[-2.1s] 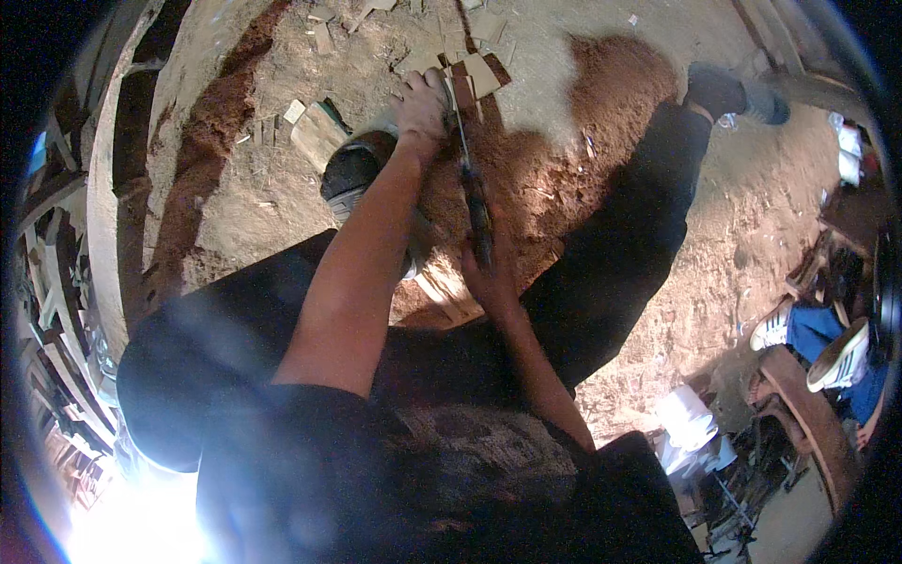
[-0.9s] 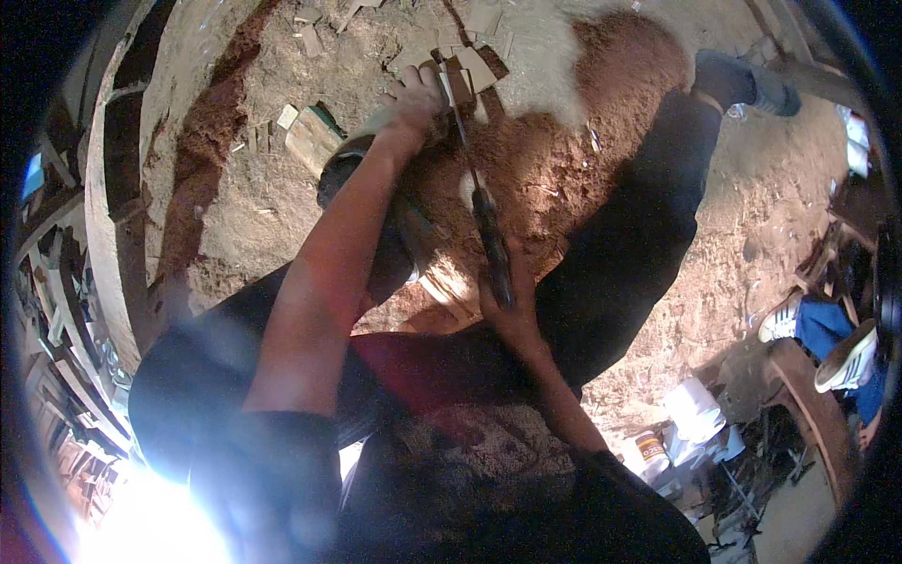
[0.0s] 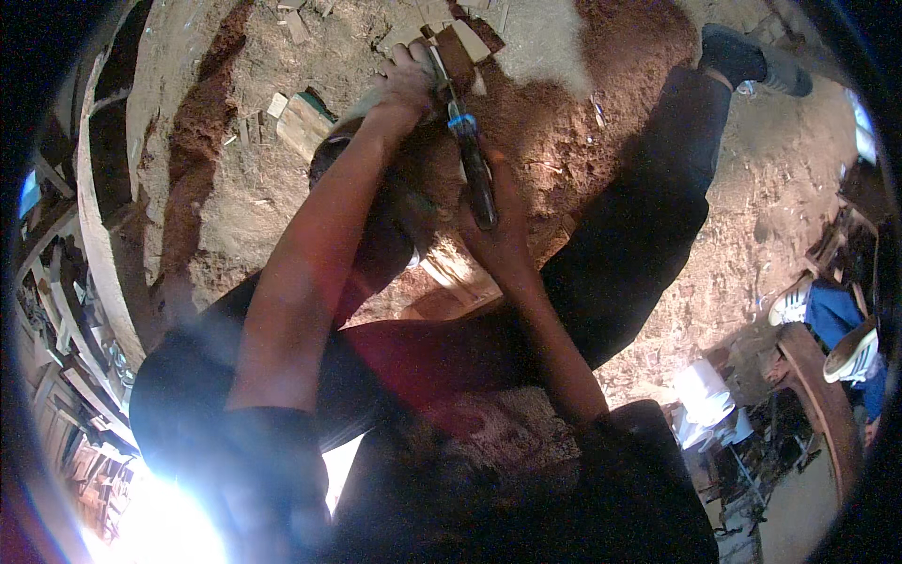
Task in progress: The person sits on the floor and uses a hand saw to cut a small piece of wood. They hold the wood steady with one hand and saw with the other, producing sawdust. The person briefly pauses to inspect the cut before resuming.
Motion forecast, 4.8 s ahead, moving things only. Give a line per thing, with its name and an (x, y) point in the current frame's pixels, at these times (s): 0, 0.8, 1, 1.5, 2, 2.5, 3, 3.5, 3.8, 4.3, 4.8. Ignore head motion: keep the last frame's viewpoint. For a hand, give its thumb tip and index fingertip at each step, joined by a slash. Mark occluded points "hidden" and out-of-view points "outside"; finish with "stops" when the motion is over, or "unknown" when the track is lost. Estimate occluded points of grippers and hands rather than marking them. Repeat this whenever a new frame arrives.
hand saw: (455, 110) (446, 91) (467, 148) (464, 115) (450, 122) (466, 144) (486, 147) (487, 44) (481, 37) (458, 58) (445, 89)
left hand: (426, 96)/(412, 53) (424, 94)/(408, 55) (432, 87)/(414, 51) (416, 81)/(399, 47) (418, 78)/(402, 45) (428, 85)/(411, 41) (439, 88)/(411, 36) (425, 34)/(404, 34) (406, 25)/(398, 45) (408, 28)/(403, 52) (406, 29)/(401, 57)
right hand: (472, 208)/(485, 161) (465, 195)/(484, 144) (486, 234)/(504, 186) (476, 217)/(489, 164) (474, 205)/(491, 158) (482, 220)/(502, 180) (504, 238)/(514, 224) (510, 139)/(509, 116) (501, 108)/(499, 82) (483, 122)/(482, 108) (474, 152)/(481, 121)

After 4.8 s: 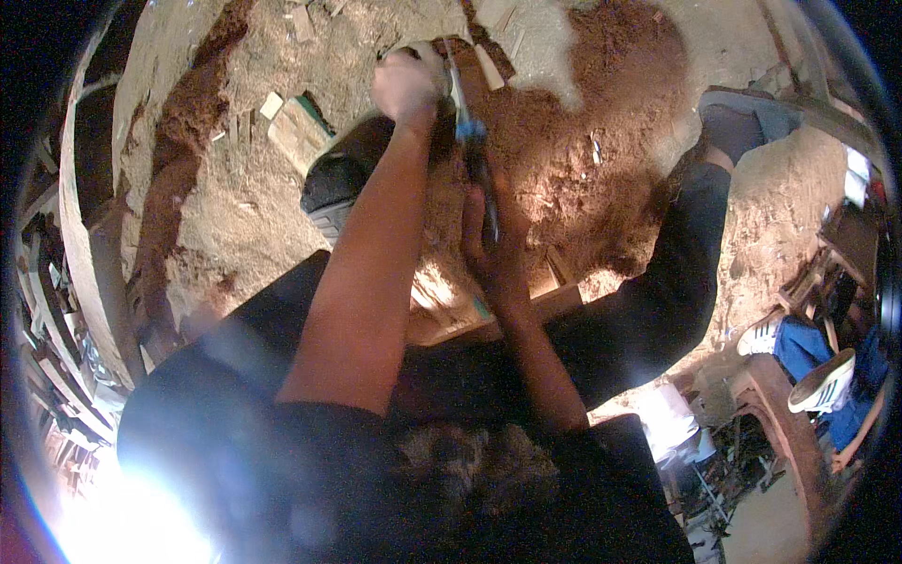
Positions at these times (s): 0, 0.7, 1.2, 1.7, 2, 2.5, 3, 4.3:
hand saw: (464, 116) (472, 120) (483, 157) (483, 86) (474, 109) (475, 133) (493, 182) (470, 110)
right hand: (484, 186)/(495, 154) (491, 198)/(500, 174) (489, 209)/(502, 184) (483, 168)/(490, 140) (491, 199)/(500, 166) (484, 202)/(496, 172) (502, 242)/(510, 212) (465, 207)/(487, 172)

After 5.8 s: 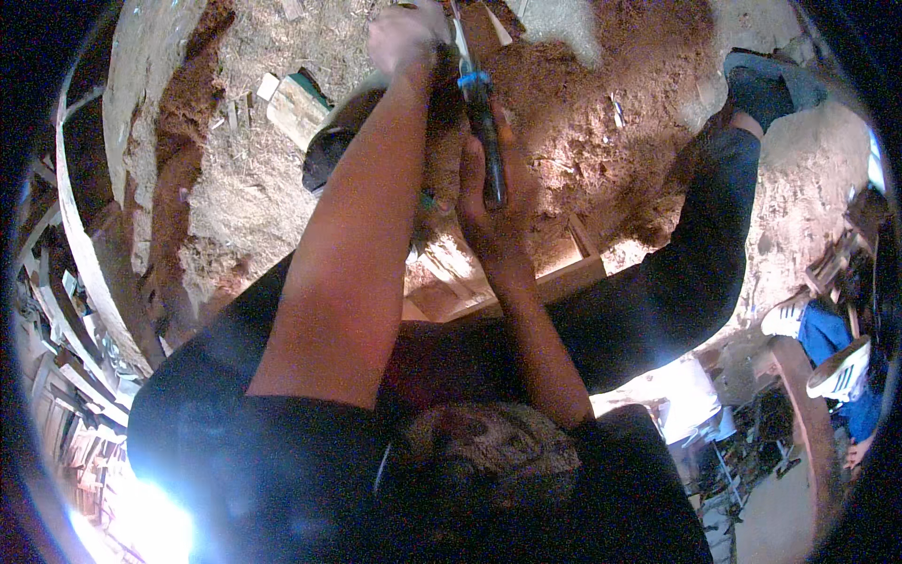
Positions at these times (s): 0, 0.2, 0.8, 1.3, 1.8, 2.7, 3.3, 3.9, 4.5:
hand saw: (469, 70) (489, 162) (483, 128) (494, 173) (480, 76) (501, 172) (487, 80) (486, 121) (513, 77)
long notched wooden piece: (458, 31) (462, 32) (458, 30) (457, 29) (443, 27) (423, 27) (432, 30) (431, 32) (438, 29)
left hand: outside/(404, 18) outside/(405, 19) outside/(401, 18) outside/(392, 18) outside/(398, 16) outside/(371, 18) outside/(380, 22) outside/(380, 17) (436, 2)/outside
right hand: (478, 178)/(488, 143) (493, 226)/(504, 192) (492, 220)/(506, 185) (495, 230)/(516, 193) (488, 179)/(503, 146) (477, 228)/(504, 180) (476, 180)/(497, 140) (482, 198)/(498, 166) (528, 152)/(522, 154)

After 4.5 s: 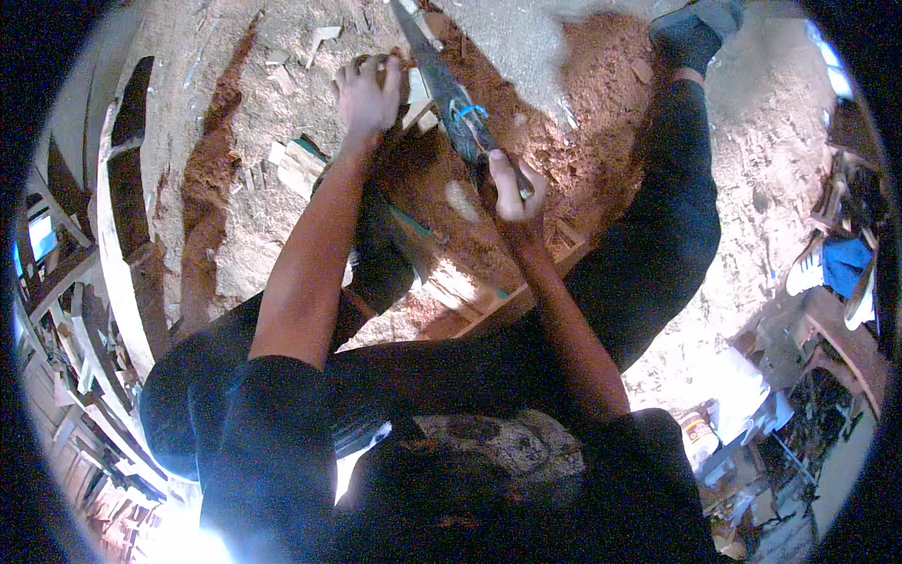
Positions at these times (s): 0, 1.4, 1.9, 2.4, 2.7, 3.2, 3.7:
hand saw: (451, 99) (492, 103) (508, 102) (550, 162) stops
long notched wooden piece: (406, 87) (415, 202) stops
small flat wood offcut: hidden (380, 145) (391, 144) (468, 159) (436, 152) (421, 107) (413, 95)
small flat wood offcut: hidden (535, 129) (524, 131) (549, 189) (452, 244) (507, 208) (502, 193)
left hand: (398, 65)/(380, 61) (341, 176)/(372, 97) (346, 165)/(384, 99) (451, 193)/(438, 115) (474, 27)/(410, 132) (563, 114)/(462, 132) (553, 164)/(473, 129)
right hand: (485, 158)/(485, 165) (533, 132)/(514, 139) (515, 146)/(528, 140) (483, 211)/(466, 175) (421, 275)/(400, 271) (499, 232)/(452, 227) (480, 206)/(457, 226)

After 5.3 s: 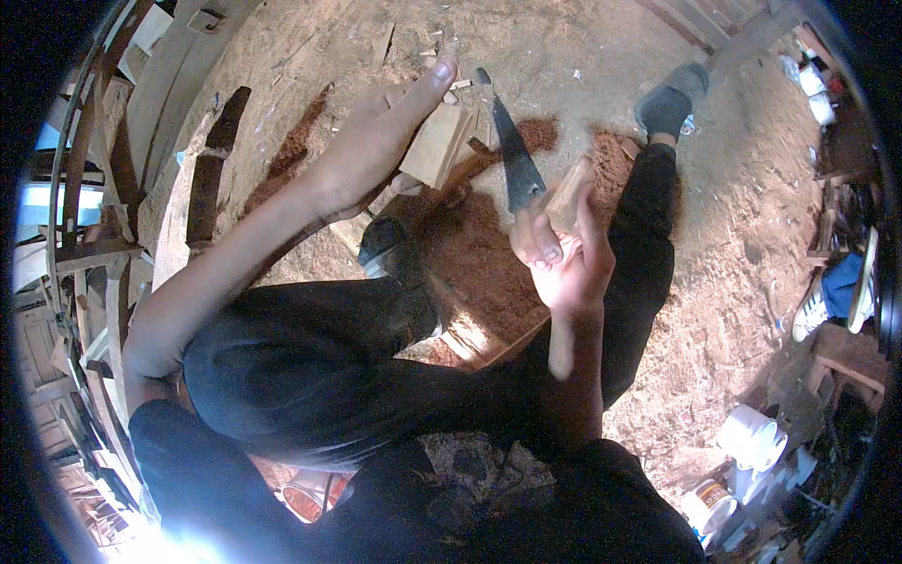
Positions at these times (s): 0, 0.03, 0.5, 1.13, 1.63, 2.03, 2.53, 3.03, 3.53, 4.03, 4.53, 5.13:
long notched wooden piece: (448, 180) (448, 180) (448, 180) (448, 180) (448, 180) (448, 180) (448, 180) (448, 180) (448, 180) (448, 180) (415, 177) (426, 180)
small flat wood offcut: (437, 145) (438, 147) (433, 145) (448, 121) (516, 116) hidden hidden hidden hidden hidden hidden hidden
left hand: (447, 60)/(452, 138) (446, 59)/(453, 138) (443, 57)/(457, 127) (418, 86)/(451, 109) (430, 150)/(427, 83) (241, 223)/(279, 208) (354, 334)/(361, 325) (404, 267)/(396, 252) (413, 246)/(402, 227) (420, 231)/(396, 192) (395, 224)/(395, 213) (280, 205)/(288, 171)
right hand: (595, 179)/(538, 212) (597, 179)/(540, 211) (577, 184)/(536, 203) (487, 113)/(470, 141) (519, 141)/(511, 135) (449, 174)/(459, 169) (490, 388)/(479, 376) (497, 558)/(459, 554) (624, 482)/(498, 478) (605, 385)/(501, 429) (626, 253)/(663, 228) (616, 241)/(655, 224)

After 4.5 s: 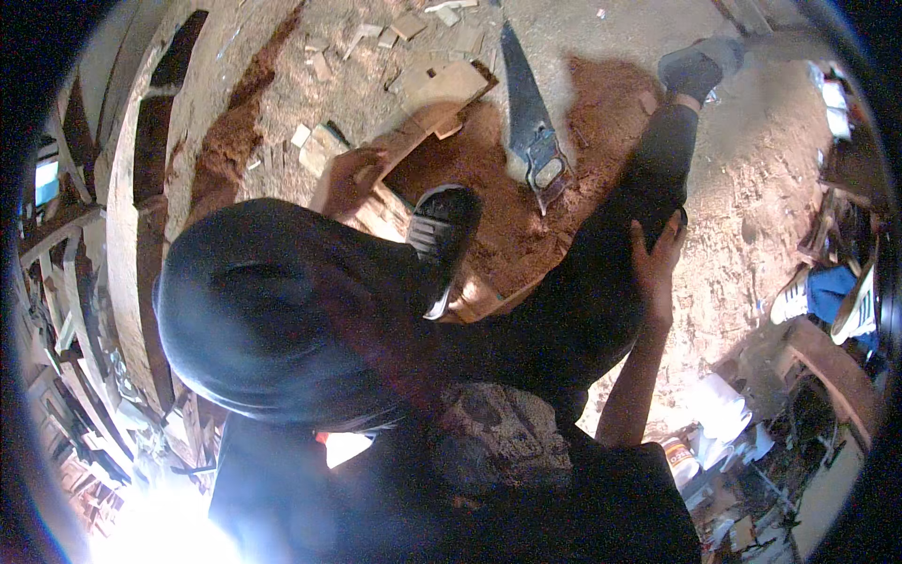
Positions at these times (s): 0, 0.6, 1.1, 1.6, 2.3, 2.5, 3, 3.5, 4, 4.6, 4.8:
left hand: (386, 163)/(385, 149) (241, 168)/(253, 114) (281, 210)/(279, 161) (297, 202)/(291, 147) (302, 194)/(292, 127) (301, 193)/(289, 120) (292, 189)/(277, 101) (254, 156)/outside (354, 130)/outside (337, 56)/outside (283, 73)/outside
right hand: (639, 222)/(682, 205) (628, 206)/(672, 197) (631, 207)/(674, 197) (633, 207)/(674, 199) (630, 207)/(673, 198) (630, 206)/(673, 196) (630, 206)/(672, 197) (631, 208)/(674, 202) (667, 229)/(703, 231) (651, 214)/(687, 211) (630, 201)/(668, 194)

